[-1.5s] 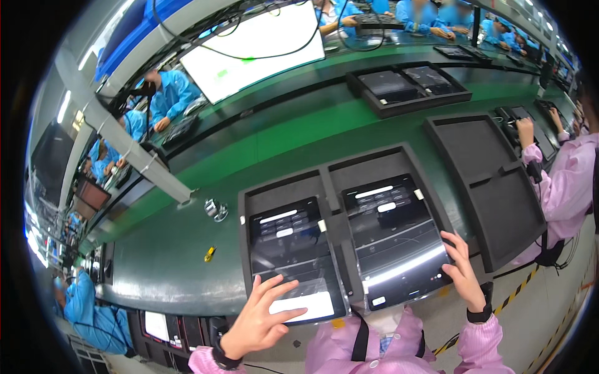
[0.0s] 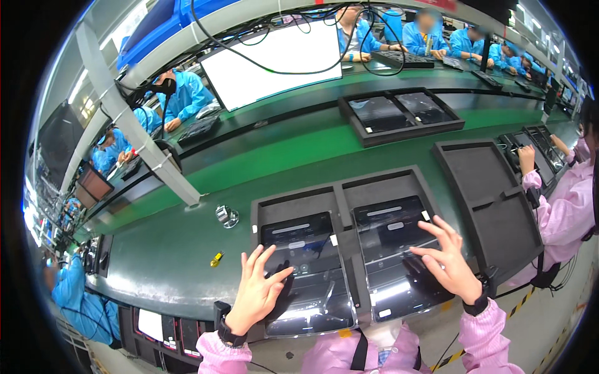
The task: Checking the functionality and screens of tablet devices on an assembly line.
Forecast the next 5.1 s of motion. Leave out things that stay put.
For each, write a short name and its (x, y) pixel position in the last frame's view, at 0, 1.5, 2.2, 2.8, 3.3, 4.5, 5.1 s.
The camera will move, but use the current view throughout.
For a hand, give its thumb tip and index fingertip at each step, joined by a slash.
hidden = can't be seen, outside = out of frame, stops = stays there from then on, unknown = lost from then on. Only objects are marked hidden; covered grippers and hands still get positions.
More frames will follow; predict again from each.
black tablet: (402, 257) (405, 256) (403, 256) (403, 256) (401, 256) (500, 236) (508, 228)
yellow USB dongle: hidden hidden (364, 327) (397, 343) (505, 288) hidden hidden
test card with orange tab: (446, 306) (447, 306) hidden hidden (507, 293) hidden hidden
left hand: (283, 283)/(291, 271) (389, 325)/(398, 292) (345, 311)/(349, 286) (375, 331)/(373, 295) (401, 304)/(410, 281) (478, 246)/(495, 243) (481, 236)/(497, 239)
right hand: (427, 261)/(417, 253) (450, 294)/(441, 300) (369, 329)/(358, 324) (399, 349)/(388, 353) (513, 286)/(503, 287) (505, 284)/(499, 277) (498, 279)/(495, 273)

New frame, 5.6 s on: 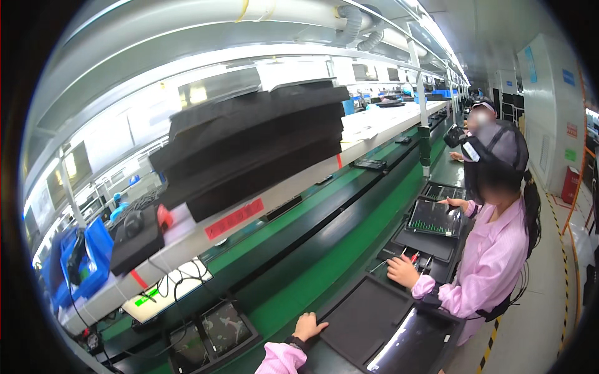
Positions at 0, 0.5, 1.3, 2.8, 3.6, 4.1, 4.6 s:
black tablet: (412, 344) (421, 323) (420, 201) (289, 85) hidden hidden hidden
black foam tray: (384, 332) (360, 331) (299, 259) (252, 129) (253, 123) (247, 112) (247, 112)
left hand: (328, 324)/(313, 319) (276, 359)/(269, 354) unknown
right hand: (445, 351)/(437, 351) (467, 303)/(459, 307) (482, 188)/(472, 193) (360, 77)/(350, 77) (371, 70)/(362, 72) (334, 362)/(332, 370) outside

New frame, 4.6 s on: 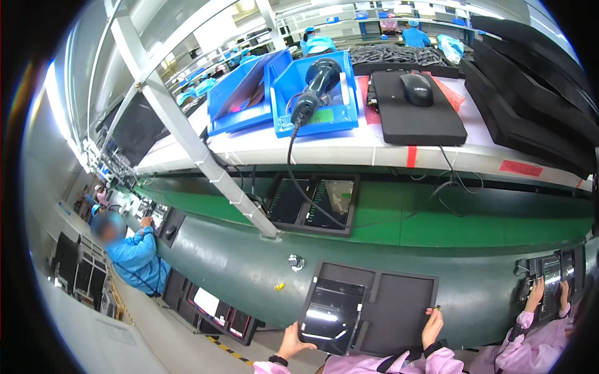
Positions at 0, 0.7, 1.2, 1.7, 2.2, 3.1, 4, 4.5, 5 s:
black foam tray: (369, 311) (425, 242) (356, 214) stops
black tablet: (332, 315) (401, 239) (330, 213) stops
black foam tray: (310, 203) (310, 203) (310, 203) (310, 203) (270, 206) (210, 257) (210, 301) (290, 302) (391, 316)
black tablet: (288, 201) (288, 201) (288, 201) hidden hidden (197, 273) (189, 319) (256, 310) (360, 311)
black tablet: (331, 203) (331, 203) (331, 203) (331, 203) (288, 210) (223, 244) (226, 291) (325, 294) (420, 318)
yellow USB dongle: (437, 308) (434, 262) (429, 231) (346, 232) (327, 220) (253, 249) (253, 272) (383, 286) (416, 299)
left hand: (317, 349)/(296, 320) (387, 274)/(366, 257) (342, 231)/(339, 231) (236, 222)/(236, 223) (249, 209)/(252, 214) (205, 315)/(213, 320) (193, 364)/(198, 363) (236, 343)/(240, 341) (325, 330)/(320, 329)
right hand: (437, 310)/(430, 312) (484, 236)/(479, 238) (435, 228)/(428, 231) (348, 223)/(344, 228) (330, 219)/(326, 223) (254, 251)/(254, 258) (254, 270)/(251, 277) (388, 285)/(377, 292) (463, 318)/(455, 326)

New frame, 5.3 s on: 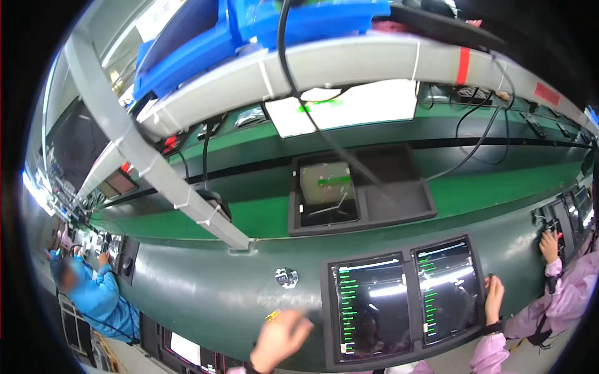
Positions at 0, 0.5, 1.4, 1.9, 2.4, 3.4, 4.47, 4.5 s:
black foam tray: (410, 301) (405, 290) (396, 295) (399, 293) (398, 300) (406, 310) stops
black tablet: (449, 289) (447, 291) (447, 291) (447, 291) (447, 291) (448, 293) (446, 316) (446, 316)
yellow USB dongle: (476, 278) (498, 277) (495, 297) (493, 297) (488, 306) (490, 304) (387, 373) (386, 373)
left hand: (302, 327)/(301, 315) (262, 275)/(275, 262) (416, 323)/(404, 313) (405, 323)/(392, 310) (420, 330)/(409, 326) (421, 306)/(427, 298) outside outside
right hand: (495, 277)/(487, 283) (504, 279)/(492, 281) (497, 299)/(487, 301) (496, 300)/(485, 302) (490, 309)/(479, 312) (492, 308)/(480, 307) (392, 371)/outside (391, 370)/outside

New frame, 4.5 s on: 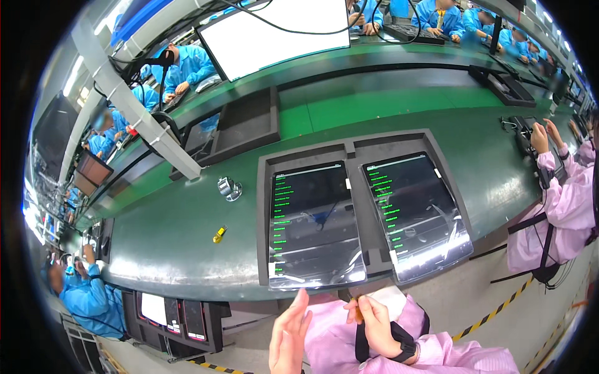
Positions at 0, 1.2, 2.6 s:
yellow USB dongle: (358, 304) (357, 286) (451, 280)
test card with orange tab: (358, 316) (354, 309) (355, 284)
left hand: (288, 330)/(302, 297) (351, 299)/(351, 275) (338, 283)/(336, 269)
right hand: (362, 298)/(345, 308) (360, 289)/(344, 289) (451, 285)/(450, 274)

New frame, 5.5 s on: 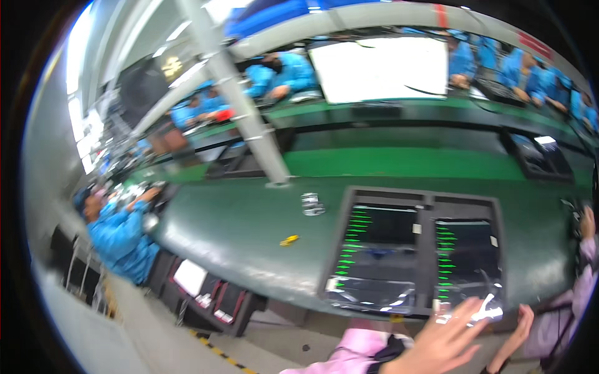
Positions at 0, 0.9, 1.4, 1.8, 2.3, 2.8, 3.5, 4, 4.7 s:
left hand: (467, 352)/(476, 325) (330, 299)/(335, 281) (316, 292)/(323, 283) (319, 294)/(327, 287) (320, 295)/(326, 286) (318, 294)/(326, 285) (356, 217)/(360, 216) (350, 255)/(357, 252) (357, 273)/(365, 270)
right hand: (524, 314)/(519, 307) (482, 314)/(476, 305) (489, 321)/(502, 301) (499, 317)/(500, 304) (498, 316)/(497, 303) (505, 309)/(501, 302) (491, 232)/(482, 238) (491, 278)/(482, 278) (493, 305)/(498, 283)

